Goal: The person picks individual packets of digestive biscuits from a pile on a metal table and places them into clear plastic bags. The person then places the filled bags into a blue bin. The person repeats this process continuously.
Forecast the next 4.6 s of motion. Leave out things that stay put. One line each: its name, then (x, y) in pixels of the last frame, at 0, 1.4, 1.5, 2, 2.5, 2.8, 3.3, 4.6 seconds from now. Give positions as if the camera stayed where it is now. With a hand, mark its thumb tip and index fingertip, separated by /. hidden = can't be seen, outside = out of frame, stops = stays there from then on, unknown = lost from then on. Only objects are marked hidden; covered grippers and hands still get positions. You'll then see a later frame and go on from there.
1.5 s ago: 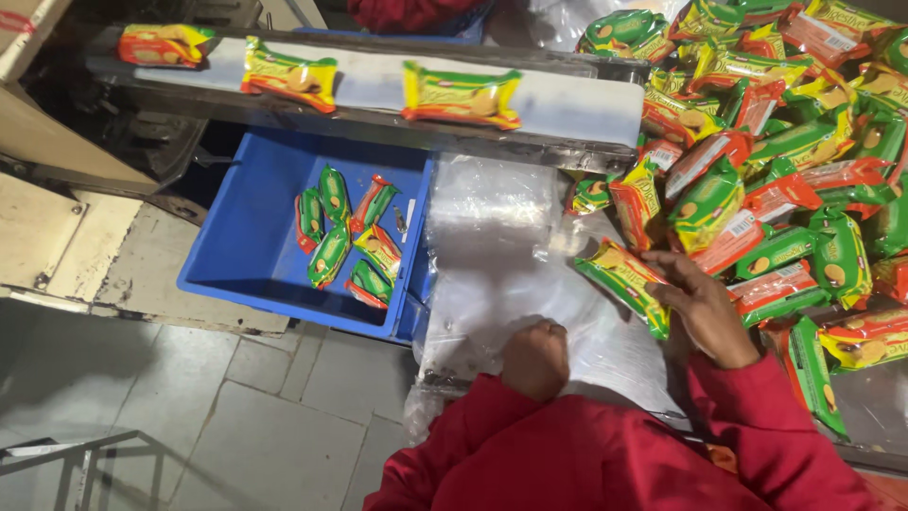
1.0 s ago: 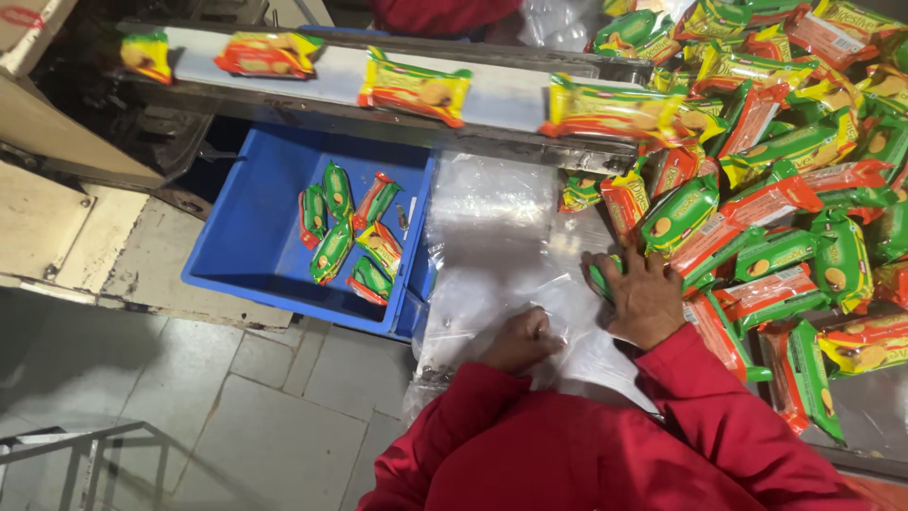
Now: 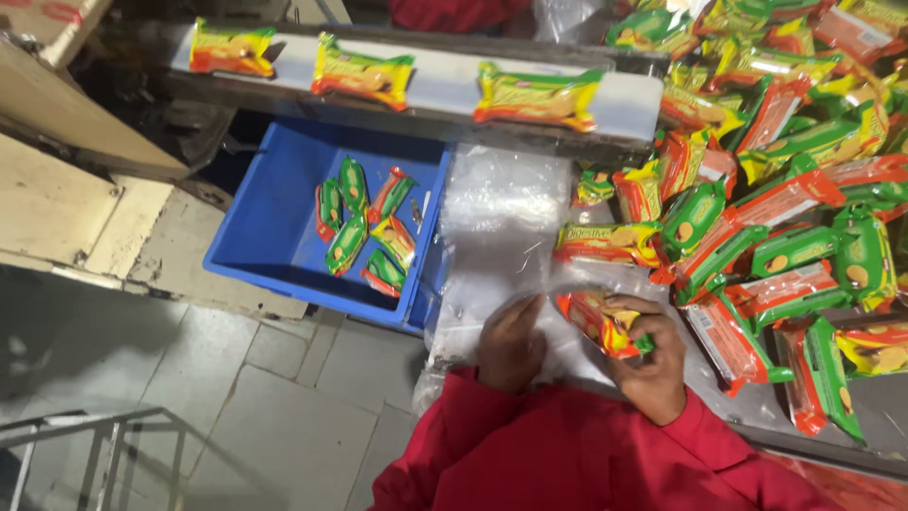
biscuit packet: (603, 324) (518, 247) stops
biscuit packet: (610, 243) (610, 243) (610, 243) (602, 299) (608, 308) (583, 333) (548, 283) (548, 271)
biscuit packet: (638, 193) (638, 193) (638, 193) (638, 193) (638, 193) (638, 193) (638, 193) (636, 277)
clear plastic bag: (528, 284) (529, 279) (530, 284) (530, 284) (532, 285) (535, 286) (539, 277) (545, 274)
left hand: (537, 335)/(541, 304) (546, 344)/(543, 289) (541, 344)/(538, 288) (542, 343)/(539, 285) (525, 339)/(547, 301) (556, 347)/(566, 305) (570, 355)/(590, 312) (539, 342)/(559, 309)
right hand: (599, 340)/(630, 331) (587, 333)/(566, 312) (598, 300)/(575, 268) (595, 344)/(596, 287) (614, 340)/(619, 293) (593, 344)/(607, 318) (572, 341)/(555, 306) (650, 305)/(640, 264)

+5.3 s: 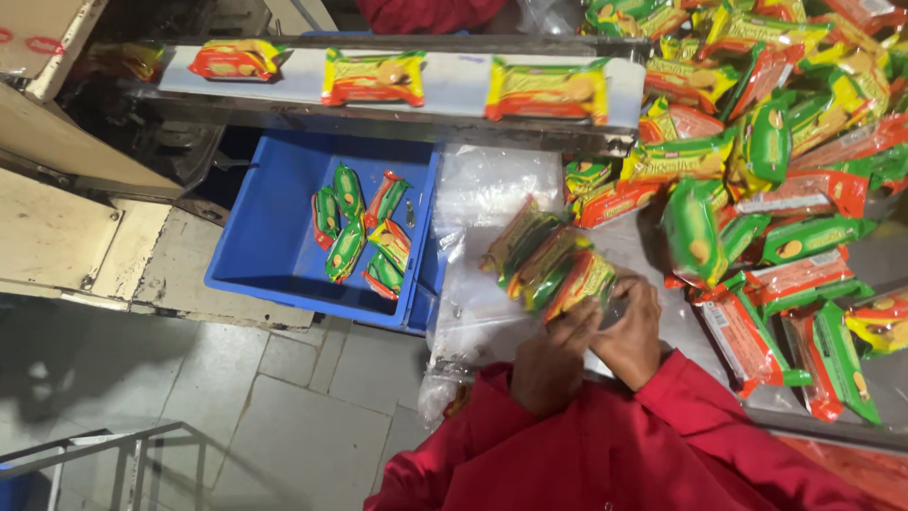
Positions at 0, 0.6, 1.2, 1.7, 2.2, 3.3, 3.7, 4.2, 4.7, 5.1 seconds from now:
biscuit packet: (516, 241) (580, 241) hidden hidden hidden hidden hidden hidden hidden hidden
biscuit packet: (546, 265) (604, 267) hidden hidden hidden hidden hidden hidden hidden hidden
biscuit packet: (582, 287) (681, 284) hidden hidden hidden hidden hidden hidden hidden hidden
clear plastic bag: (550, 270) (611, 271) outside hidden hidden hidden hidden hidden hidden hidden
biscuit packet: hidden hidden (649, 266) (632, 240) (653, 224) (572, 322) (540, 288) (550, 274) (503, 256) (503, 256)
biscuit packet: hidden hidden hidden hidden hidden (664, 254) (664, 254) (664, 254) (642, 254) (635, 330)
clear plastic bag: hidden hidden (553, 265) (536, 285) (527, 272) (519, 281) (532, 285) stops
left hand: (574, 351)/(596, 312) (608, 383)/(610, 378) (589, 316)/(577, 309) (576, 319)/(560, 320) (557, 302)/(545, 314) (515, 312)/(524, 281) (560, 351)/(574, 317) (564, 343)/(578, 298) (547, 342)/(551, 284) (549, 334)/(557, 292)
right hand: (590, 312)/(615, 292) (622, 293)/(657, 266) outside (642, 261)/(629, 244) (613, 216)/(621, 180) (564, 342)/(579, 322) (557, 323)/(537, 296) (664, 320)/(636, 303) (637, 285)/(639, 235) (657, 338)/(632, 307)

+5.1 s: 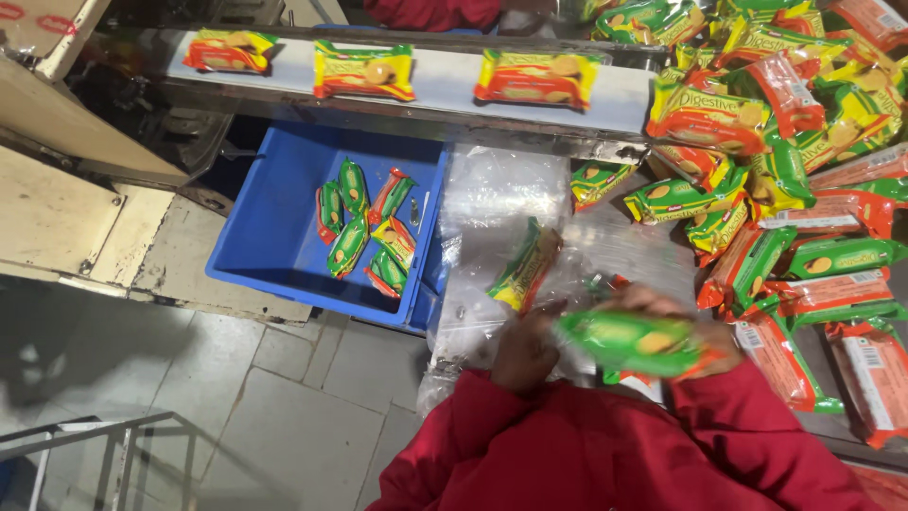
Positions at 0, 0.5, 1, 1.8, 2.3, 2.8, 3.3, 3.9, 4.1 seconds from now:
biscuit packet: (525, 265) (525, 265) (525, 265) (525, 265) (525, 265) (473, 282) (470, 268) (470, 268) (469, 259)
biscuit packet: (638, 342) (554, 283) (522, 280) (522, 280) (522, 280) (520, 292) (508, 282) stops
biscuit packet: hidden hidden hidden (656, 254) (649, 254) (587, 305) (585, 362) (554, 300) (553, 284)
clear plastic bag: (536, 284) (530, 280) (522, 278) (522, 279) (519, 284) (515, 293) (511, 284) (506, 287) (510, 279)
left hand: (549, 341)/(559, 299) (537, 336)/(543, 298) (548, 343)/(560, 292) (537, 334)/(559, 285) (530, 347)/(552, 313) (544, 349)/(546, 295) (544, 344)/(554, 304) (555, 356)/(569, 304) (549, 347)/(560, 300)
right hand: (660, 350)/(635, 318) (550, 328)/(565, 308) (632, 291)/(623, 276) (641, 303)/(644, 249) (638, 299)/(660, 232) (602, 339)/(599, 293) (626, 392)/(595, 335) (561, 343)/(567, 302) (558, 325)/(567, 289)

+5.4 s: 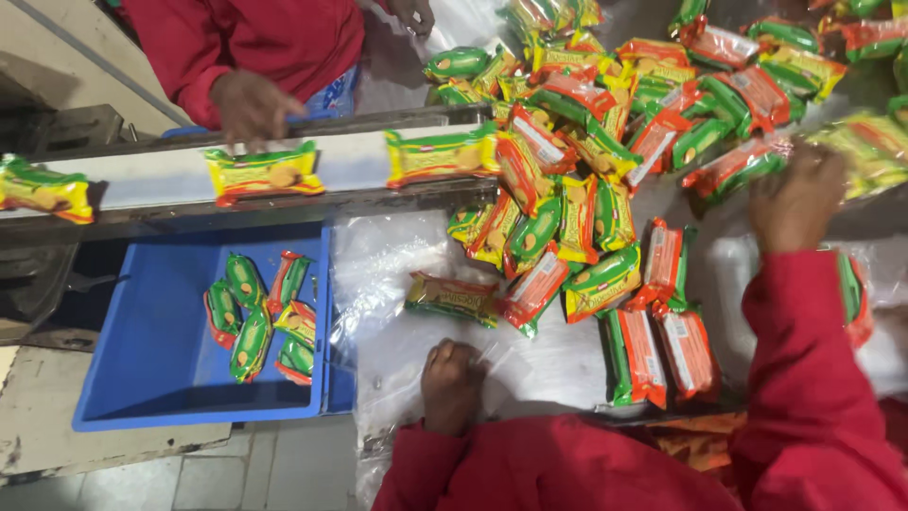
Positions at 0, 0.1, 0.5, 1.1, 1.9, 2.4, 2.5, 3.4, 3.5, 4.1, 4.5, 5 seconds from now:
biscuit packet: (454, 298) (454, 298) (454, 298) (468, 264) (480, 320) (489, 306) (474, 345) (449, 392) (427, 338) (375, 336) stops
biscuit packet: hidden hidden hidden hidden hidden hidden hidden (544, 345) (544, 345) (516, 339) (482, 363) (445, 336)
clear plastic bag: (447, 334) (447, 334) (439, 352) (430, 344) (424, 348) (427, 346) (430, 343) (426, 345) (434, 337) (451, 335) (439, 330) (434, 335)
left hand: (482, 362)/(472, 356) (474, 353)/(469, 355) (479, 373)/(478, 368) (479, 378)/(483, 372) (484, 399)/(463, 374) (462, 369)/(465, 368) (472, 373)/(470, 367) (456, 387)/(443, 340) (473, 402)/(466, 347) (469, 389)/(466, 343) (467, 394)/(455, 336) (487, 396)/(489, 356)
right hand: (742, 186)/(781, 141) (680, 219)/(693, 190) (493, 336)/(480, 323) (478, 273)/(474, 243) (522, 323)/(492, 302) (501, 339)/(503, 283) (506, 368)/(504, 308) (487, 390)/(477, 382) (479, 371)/(455, 360) (538, 370)/(523, 325) (489, 368)/(495, 358) (479, 380)/(457, 368)

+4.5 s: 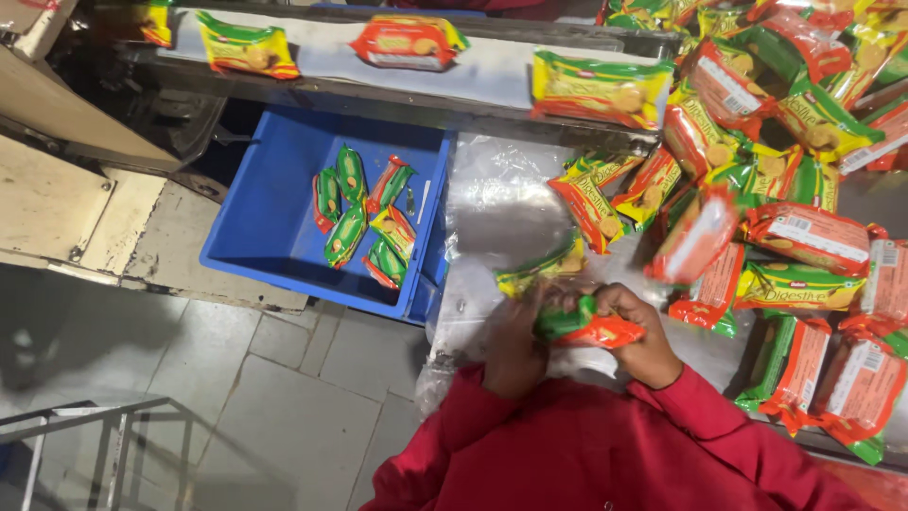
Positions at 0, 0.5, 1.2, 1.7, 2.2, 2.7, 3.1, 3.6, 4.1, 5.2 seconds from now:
biscuit packet: (542, 267) (542, 267) (542, 267) (542, 267) (504, 244) (559, 308) hidden hidden hidden hidden
biscuit packet: (585, 324) (539, 284) (539, 271) (539, 271) (528, 265) (550, 314) hidden hidden hidden hidden
biscuit packet: (587, 207) (587, 207) (565, 201) (583, 323) (560, 300) (610, 357) hidden hidden hidden hidden
clear plastic bag: (539, 277) (531, 280) (530, 270) (533, 269) (531, 267) (544, 313) outside hidden hidden hidden
biscuit packet: (604, 169) (604, 169) (604, 169) (604, 169) (604, 169) (604, 169) (604, 169) (604, 169) (579, 180) (592, 325)
clear plastic bag: hidden hidden hidden hidden hidden hidden (557, 277) (548, 284) (527, 271) (530, 283)
left hand: (547, 347)/(553, 288) (569, 355)/(584, 318) (548, 343)/(555, 293) (549, 341)/(563, 279) (568, 347)/(589, 318) (598, 395)/(592, 407) (583, 329)/(587, 322) (580, 337)/(567, 324) (566, 324)/(566, 321) (540, 297)/(542, 296)
right hand: (584, 330)/(595, 323) (559, 338)/(540, 319) (575, 234)/(583, 184) (588, 332)/(599, 310) (573, 338)/(560, 316) (576, 358)/(567, 324) (890, 241)/outside (690, 288)/(691, 275) (588, 195)/(585, 165) (584, 342)/(606, 298)

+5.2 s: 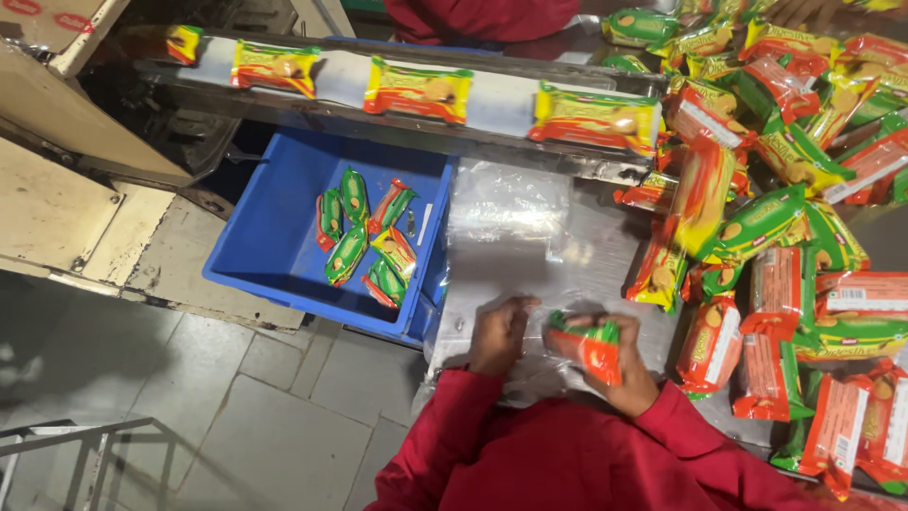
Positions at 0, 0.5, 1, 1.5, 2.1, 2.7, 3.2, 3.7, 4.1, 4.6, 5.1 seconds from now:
biscuit packet: (585, 345) (565, 342) (548, 303) (506, 299) (506, 299) (506, 299) (506, 299) (506, 299) (506, 299) (516, 246) (533, 339)
biscuit packet: hidden (561, 256) (561, 256) (561, 256) (620, 278) (542, 314) (518, 292) (518, 292) (518, 292) (534, 278) (546, 337)
biscuit packet: hidden hidden hidden hidden hidden hidden (578, 268) (602, 285) (621, 313) (549, 312) (579, 357)
clear plastic bag: (525, 305) (528, 312) (522, 314) (509, 312) (531, 317) (527, 306) (516, 299) (520, 295) (531, 297) (531, 280) (544, 343)
left hand: (534, 319)/(536, 318) (535, 361)/(544, 314) (542, 355)/(553, 315) (525, 372)/(534, 327) (535, 374)/(558, 326) (548, 365)/(570, 328) (523, 362)/(533, 313) (532, 364)/(538, 313) (532, 368)/(548, 316) (570, 373)/(592, 333) (611, 438)/(612, 435)
right hand: (577, 365)/(599, 321) (559, 371)/(544, 347) (558, 358)/(544, 342) (568, 341)/(539, 320) (603, 309)/(621, 272) (569, 371)/(561, 356) (585, 327)/(568, 307) (594, 312)/(604, 269) (627, 338)/(629, 312) (572, 357)/(560, 333) (576, 365)/(574, 328)

